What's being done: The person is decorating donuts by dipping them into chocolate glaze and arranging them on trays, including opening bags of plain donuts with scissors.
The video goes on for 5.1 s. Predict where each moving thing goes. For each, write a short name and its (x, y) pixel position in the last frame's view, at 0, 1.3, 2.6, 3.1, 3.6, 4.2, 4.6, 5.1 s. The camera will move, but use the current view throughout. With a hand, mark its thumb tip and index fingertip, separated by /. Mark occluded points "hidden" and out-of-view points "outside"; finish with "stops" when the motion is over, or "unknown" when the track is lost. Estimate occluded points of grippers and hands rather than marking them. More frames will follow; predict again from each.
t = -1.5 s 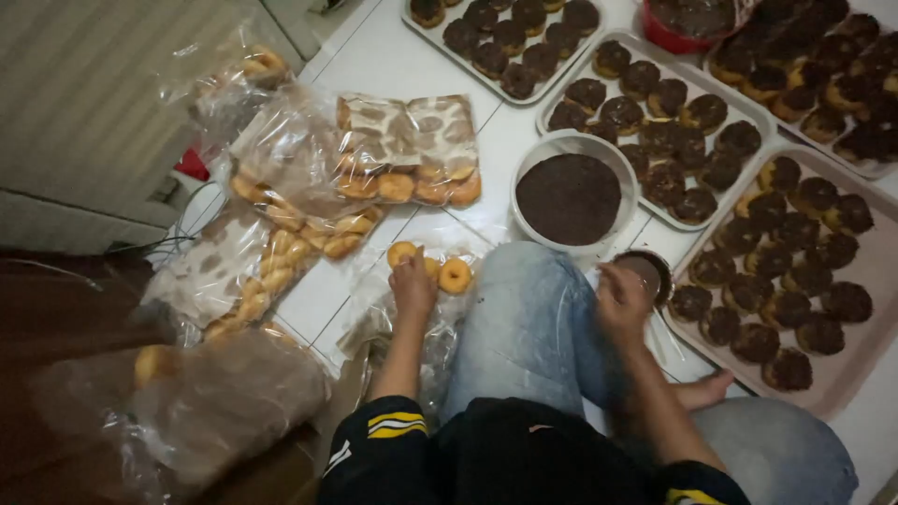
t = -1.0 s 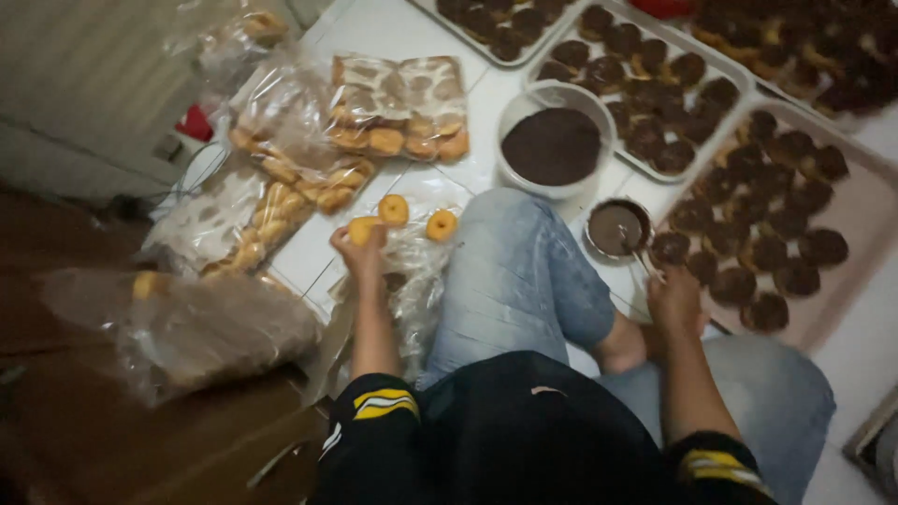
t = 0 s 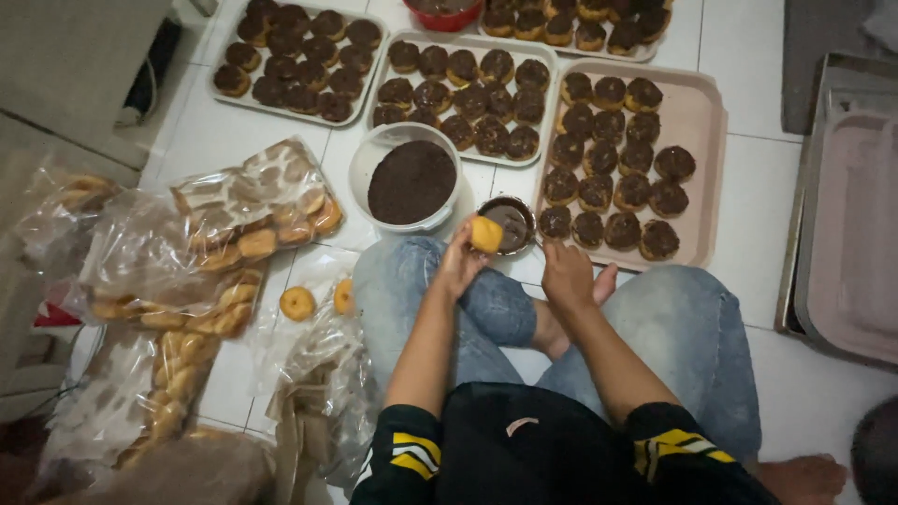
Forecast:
metal spoon: (535, 238) (518, 240) (521, 238) (528, 232) (523, 238) stops
left hand: (469, 224)/(476, 215) (472, 220)/(480, 205) (476, 216)/(475, 205) (478, 213)/(480, 204) (480, 210)/(488, 212) (477, 207)/(498, 216) (467, 215)/(488, 223) (469, 219)/(488, 229)
right hand: (551, 257)/(546, 250) (531, 257)/(521, 244) (542, 256)/(533, 242) (547, 248)/(540, 237) (543, 250)/(533, 239) (545, 259)/(527, 246) stops

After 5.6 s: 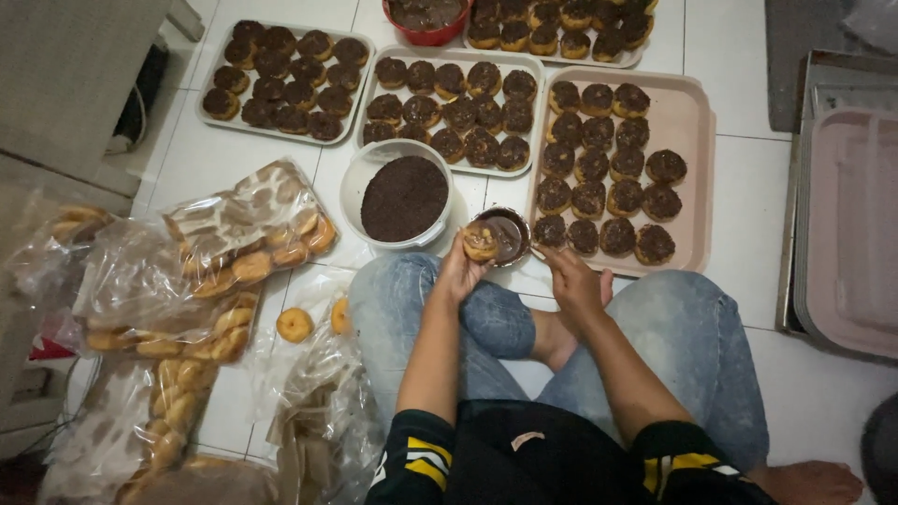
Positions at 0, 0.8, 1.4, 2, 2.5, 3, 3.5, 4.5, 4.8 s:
small round donut: (480, 241) (487, 239) (487, 238) (490, 239) (477, 240) (480, 249) (475, 227) (388, 194) (378, 190)
left hand: (459, 227)/(481, 231) (479, 233)/(473, 220) (476, 234)/(479, 218) (481, 233)/(480, 217) (460, 229)/(479, 221) (467, 232)/(491, 226) (455, 214)/(477, 213) (386, 183)/(388, 180) (364, 180)/(379, 177)

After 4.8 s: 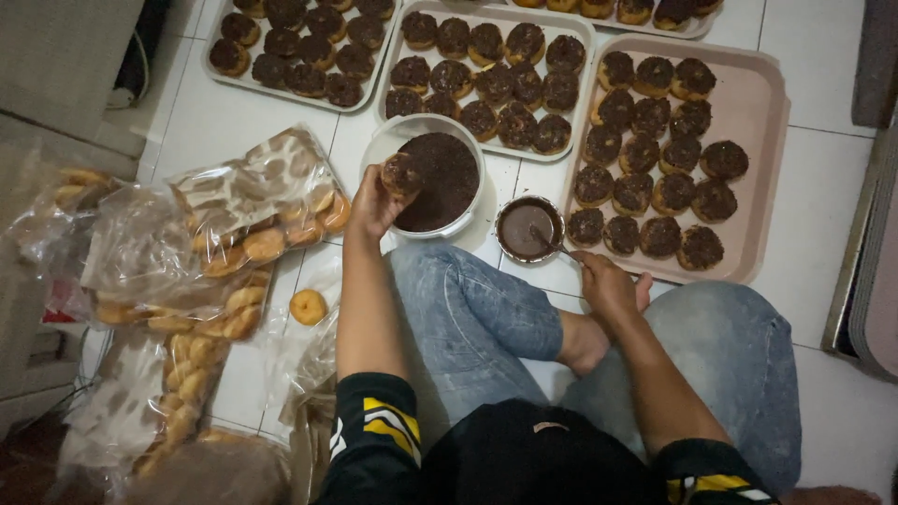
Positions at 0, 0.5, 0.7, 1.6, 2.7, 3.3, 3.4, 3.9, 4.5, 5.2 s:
small round donut: (401, 175) (432, 200) (434, 194) hidden (410, 167) (427, 170) (430, 170) (446, 173) (533, 220) (677, 213)
metal spoon: (556, 247) (556, 247) (557, 248) (553, 248) (554, 252) (553, 252) (552, 252) (554, 254) (561, 260) (569, 268)
left hand: (387, 163)/(403, 160) (443, 206)/(432, 180) (443, 207)/(438, 180) (441, 196)/(433, 198) (397, 151)/(412, 155) (428, 201)/(425, 179) (426, 192)/(423, 173) (425, 157)/(450, 156) (516, 219)/(520, 200) (583, 220)/(591, 201)
right hand: (586, 266)/(572, 255) (584, 266)/(570, 255) (583, 266)/(572, 255) (583, 267)/(568, 257) (578, 266)/(570, 250) (577, 266)/(564, 254) (577, 266)/(566, 254) (573, 262)/(571, 250) (573, 244)/(574, 223) (689, 212)/(695, 204)

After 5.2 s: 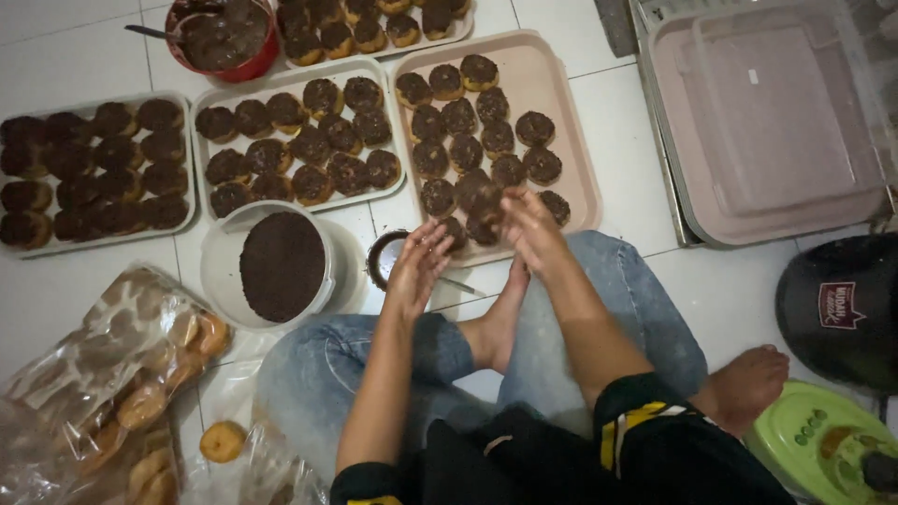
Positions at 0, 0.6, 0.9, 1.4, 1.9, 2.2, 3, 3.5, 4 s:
small round donut: (491, 208) (554, 85) (546, 95) (530, 98) stops
small round donut: (223, 440) (223, 440) (223, 440) (223, 440) (228, 441) (224, 449) (368, 275) (374, 278) (376, 278)
left hand: (429, 242)/(432, 221) (430, 251)/(428, 230) (427, 242)/(428, 228) (361, 276)/(359, 255) (236, 440)/(211, 445) (236, 444)/(196, 464) (345, 286)/(343, 257) (345, 279)/(358, 255) (352, 277)/(361, 256)
right hand: (502, 201)/(505, 192) (570, 89)/(576, 81) (568, 97)/(564, 90) (578, 145)/(574, 127) (558, 198)/(542, 181) (531, 226)/(515, 195) (459, 275)/(447, 271) (454, 268)/(456, 276) (456, 273)/(456, 274)

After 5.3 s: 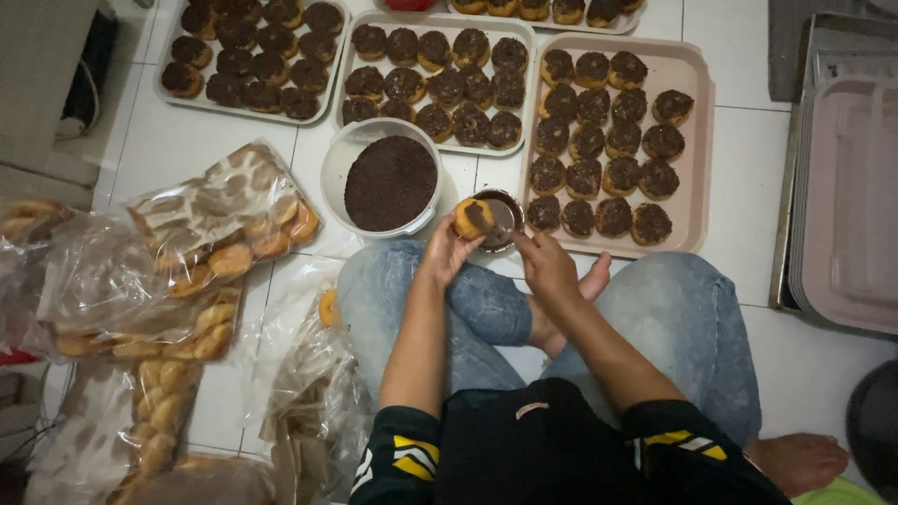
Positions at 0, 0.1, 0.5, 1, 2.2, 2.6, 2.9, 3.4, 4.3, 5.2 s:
left hand: (452, 212)/(469, 208) (449, 213)/(465, 208) (460, 215)/(472, 206) (450, 211)/(459, 202) (461, 215)/(466, 198) (479, 225)/(456, 196) (480, 221)/(469, 197) (451, 208)/(446, 193) (446, 210)/(463, 203) (465, 216)/(474, 200)
right hand: (523, 249)/(511, 235) (523, 251)/(514, 242) (529, 245)/(520, 234) (542, 252)/(526, 240) (534, 255)/(523, 241) (522, 255)/(518, 245) (532, 241)/(527, 227) (526, 265)/(512, 245) (531, 264)/(513, 246) (527, 250)/(515, 236)

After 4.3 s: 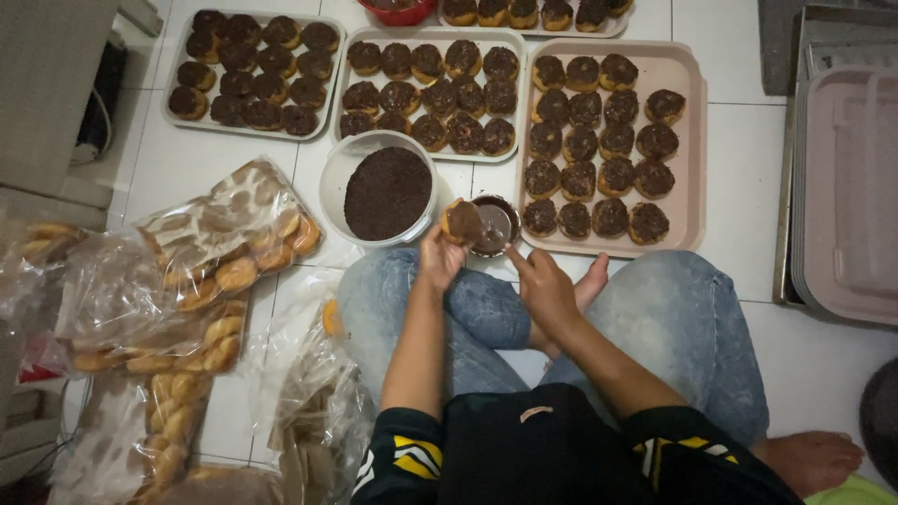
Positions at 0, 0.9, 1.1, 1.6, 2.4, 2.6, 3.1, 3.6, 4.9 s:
small round donut: (462, 222) (470, 229) (472, 229) (467, 225) (472, 222) (467, 221) (462, 219) (463, 221) (428, 196)
metal spoon: (500, 243) (502, 235) (505, 237) (508, 238) (500, 232) (498, 236) (510, 235) (504, 240) (516, 235)
left hand: (442, 216)/(458, 208) (460, 221)/(469, 205) (458, 219)/(471, 203) (448, 221)/(462, 212) (460, 222)/(460, 204) (455, 220)/(456, 203) (445, 219)/(457, 207) (451, 222)/(455, 208) (418, 205)/(416, 188)
right hand: (525, 266)/(507, 249) (521, 252)/(509, 239) (530, 254)/(518, 250) (534, 255)/(520, 243) (519, 250)/(505, 234) (522, 255)/(506, 244) (535, 252)/(519, 240) (525, 262)/(512, 245) (537, 248)/(531, 239)

